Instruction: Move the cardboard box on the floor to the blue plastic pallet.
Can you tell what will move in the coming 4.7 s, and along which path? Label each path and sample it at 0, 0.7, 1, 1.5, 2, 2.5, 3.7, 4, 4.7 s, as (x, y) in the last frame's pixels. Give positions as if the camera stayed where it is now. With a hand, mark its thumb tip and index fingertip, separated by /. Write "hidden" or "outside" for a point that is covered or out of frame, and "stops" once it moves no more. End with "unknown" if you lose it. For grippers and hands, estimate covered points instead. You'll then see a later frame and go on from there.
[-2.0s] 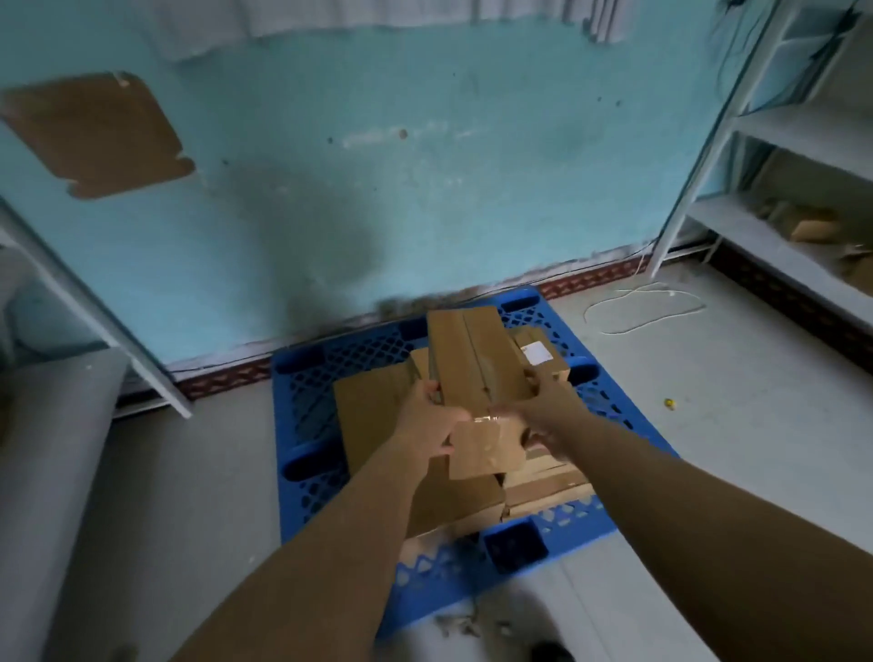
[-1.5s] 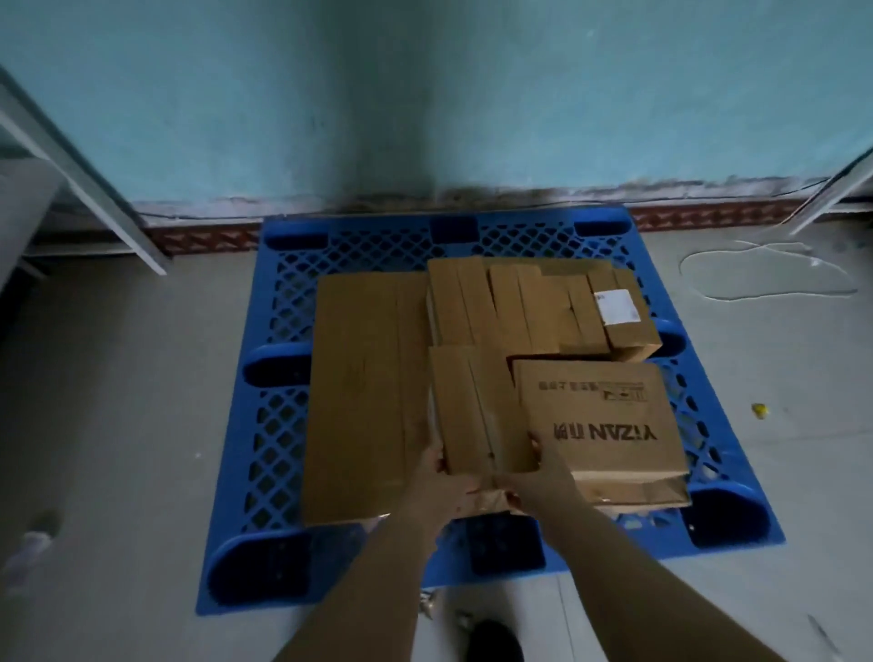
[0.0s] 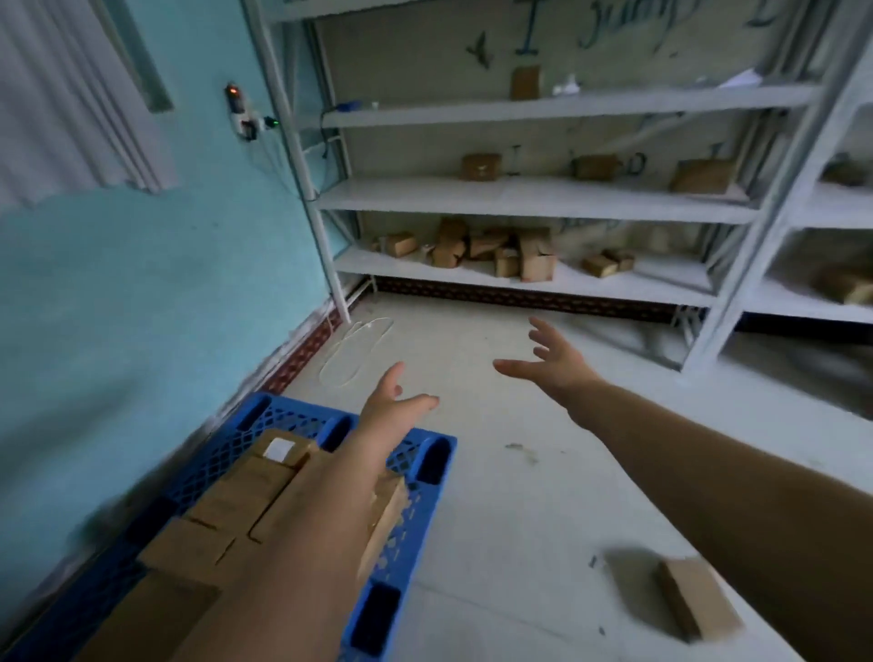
small plain cardboard box: (700, 598) (700, 598) (700, 598) (700, 598) (701, 581) (616, 581) (626, 427) (593, 359) (240, 588)
left hand: (434, 393)/(400, 359) (815, 444)/(775, 409) (788, 464)/(765, 440) (705, 591)/(685, 580) (711, 597)/(698, 597) (624, 572)/(592, 549) (627, 425)/(608, 423) (590, 359)/(574, 363) (165, 624)/(176, 647)
right hand: (492, 359)/(527, 316) outside (797, 466)/(836, 467) (708, 587)/(733, 592) (709, 592)/(722, 601) (643, 589)/(664, 587) (654, 426)/(661, 420) (643, 343)/(640, 337) (221, 569)/(261, 532)

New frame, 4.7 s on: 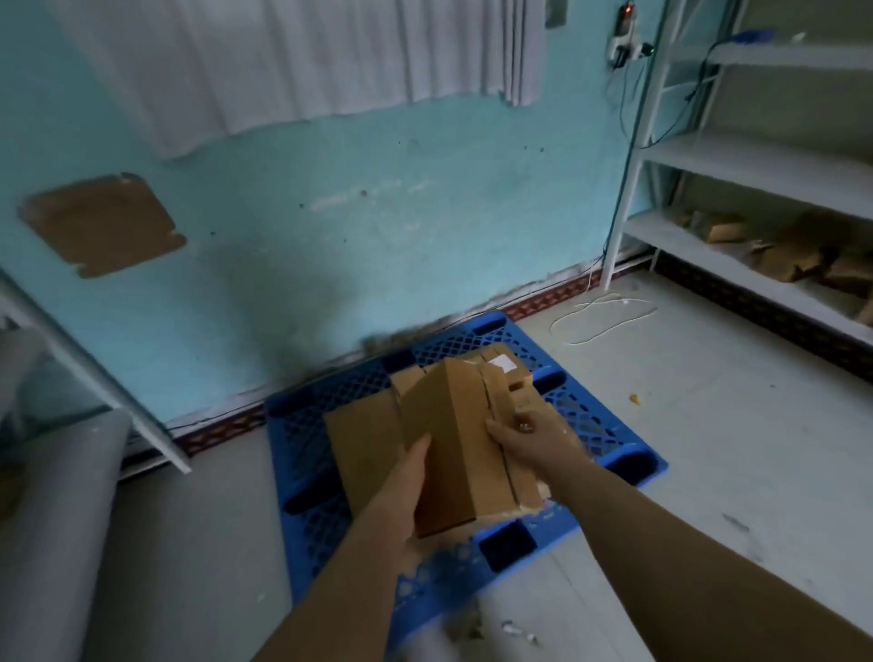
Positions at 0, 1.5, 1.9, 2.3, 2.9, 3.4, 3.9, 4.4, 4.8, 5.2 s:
small plain cardboard box: (467, 444) (411, 458) (413, 465) stops
left hand: (428, 429)/(419, 448) (408, 472)/(407, 470) (389, 412)/(377, 412) (431, 314)/(426, 303) outside unknown
right hand: (481, 421)/(506, 416) (401, 483)/(407, 471) (411, 410)/(428, 386) (479, 305)/(519, 294) outside unknown

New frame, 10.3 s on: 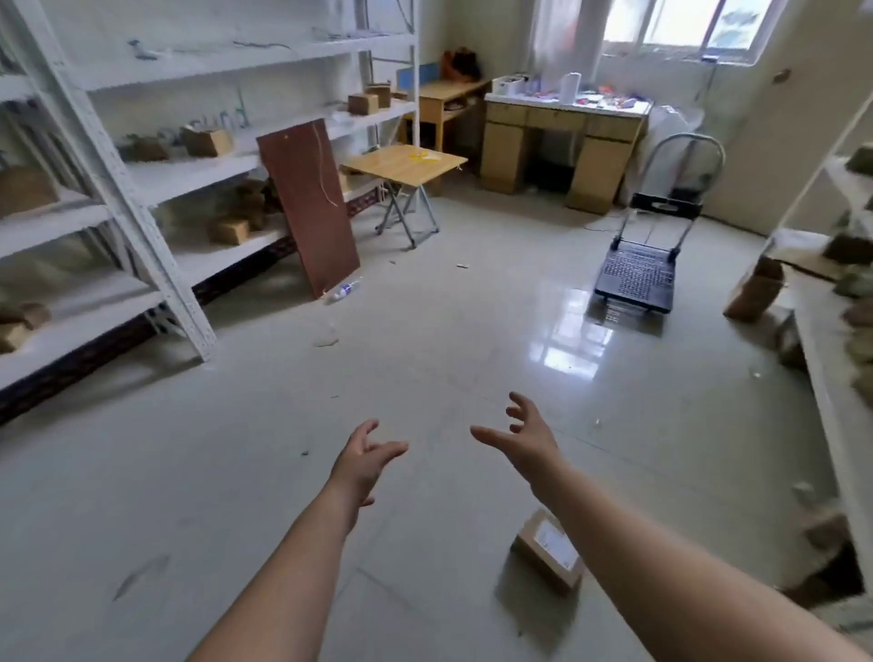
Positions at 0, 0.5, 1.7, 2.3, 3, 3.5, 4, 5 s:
wide cardboard box with shipping label: (551, 549) (551, 549) (556, 542) (568, 390) (406, 219) hidden hidden hidden
left hand: (402, 439)/(379, 419) (569, 405)/(551, 390) (537, 537)/(534, 530) (542, 374)/(532, 373) (387, 248)/(334, 217) unknown
right hand: (469, 425)/(506, 390) (618, 425)/(655, 417) (561, 557)/(578, 568) (598, 398)/(605, 402) (446, 212)/(437, 177) outside unknown

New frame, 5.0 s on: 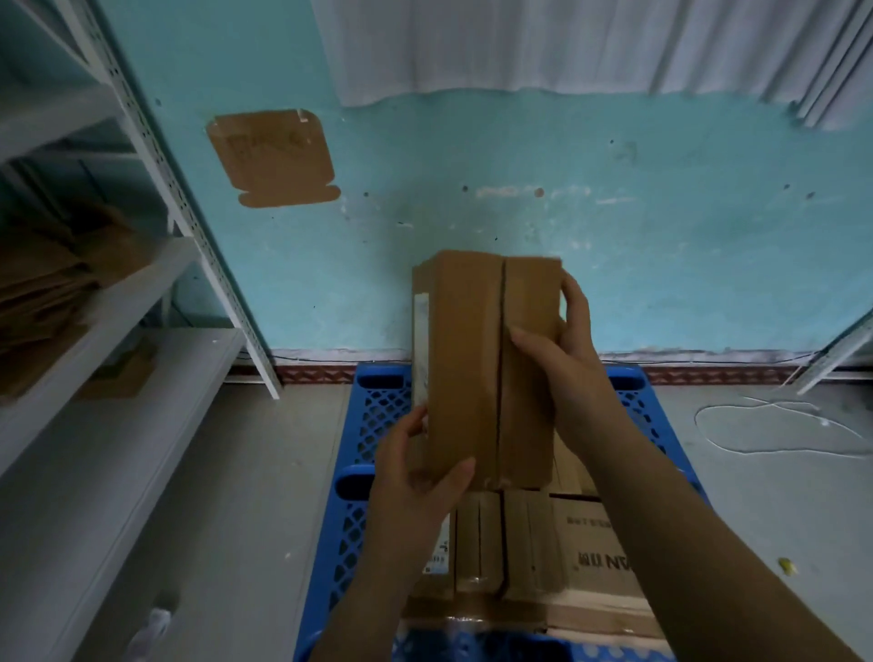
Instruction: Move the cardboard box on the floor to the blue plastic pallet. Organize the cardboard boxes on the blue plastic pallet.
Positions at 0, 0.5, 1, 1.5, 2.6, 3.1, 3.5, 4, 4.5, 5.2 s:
wide cardboard box with shipping label: (491, 369) (468, 335) (460, 416) (466, 458) (469, 450) stops
small cardboard box with square white label: hidden (630, 463) (630, 463) (630, 463) (630, 463) (634, 464) (647, 444) (530, 373) (423, 421) (426, 462)
left hand: (470, 453)/(431, 401) (459, 367)/(435, 345) (445, 437)/(433, 422) (457, 483)/(448, 466) (639, 496)/(630, 476) (646, 487)/(626, 470) (659, 469)/(624, 437) (530, 395)/(507, 368) (419, 446)/(401, 423) (439, 487)/(427, 465)
right hand: (509, 328)/(549, 268) (486, 375)/(501, 333) (464, 445)/(481, 418) (477, 489)/(484, 470) (641, 491)/(665, 478) (635, 486)/(657, 486) (647, 475)/(663, 469) (525, 399)/(544, 396) (419, 447)/(436, 440) (446, 495)/(462, 466)

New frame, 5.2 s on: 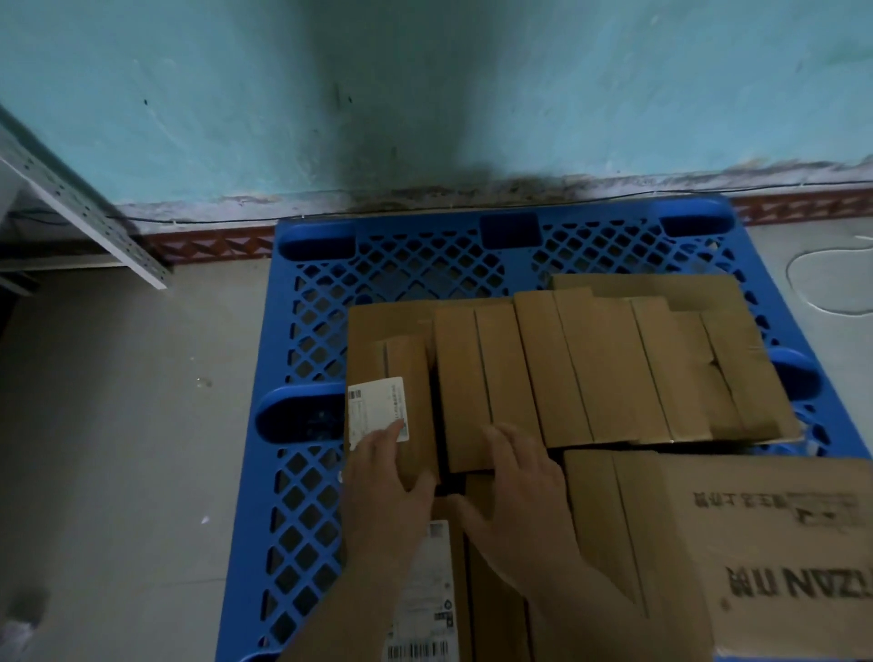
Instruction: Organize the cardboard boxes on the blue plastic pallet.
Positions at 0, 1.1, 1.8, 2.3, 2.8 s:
left hand: (424, 462)/(394, 414) (466, 607)/(414, 544) outside/(447, 587) (547, 613)/(519, 502) (670, 571)/(642, 475)
right hand: (442, 491)/(473, 417) (500, 615)/(494, 483) (530, 644)/(529, 516) outside/(621, 559) (675, 591)/(709, 499)

